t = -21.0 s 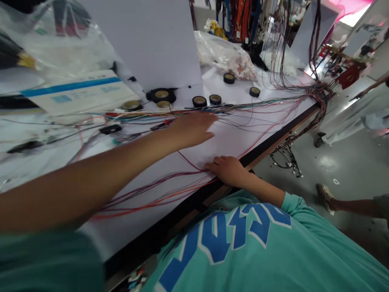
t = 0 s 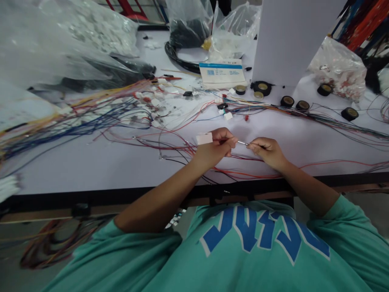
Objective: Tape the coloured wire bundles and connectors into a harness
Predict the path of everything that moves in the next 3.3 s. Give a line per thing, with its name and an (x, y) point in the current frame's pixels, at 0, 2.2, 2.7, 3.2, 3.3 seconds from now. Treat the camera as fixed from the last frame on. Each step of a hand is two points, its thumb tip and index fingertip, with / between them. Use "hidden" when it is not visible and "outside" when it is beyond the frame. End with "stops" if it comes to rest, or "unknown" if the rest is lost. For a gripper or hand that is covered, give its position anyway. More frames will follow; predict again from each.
white connector with short red lead: (205, 139) (227, 132) (227, 133) (223, 132) (223, 131)
left hand: (239, 140)/(233, 146) (97, 89)/(97, 92) (134, 109)/(123, 111) (122, 98)/(112, 97) (118, 95)/(109, 93)
right hand: (248, 146)/(249, 151) (252, 147)/(254, 155) (251, 148)/(255, 157) (249, 147)/(250, 154) (249, 146)/(250, 154)

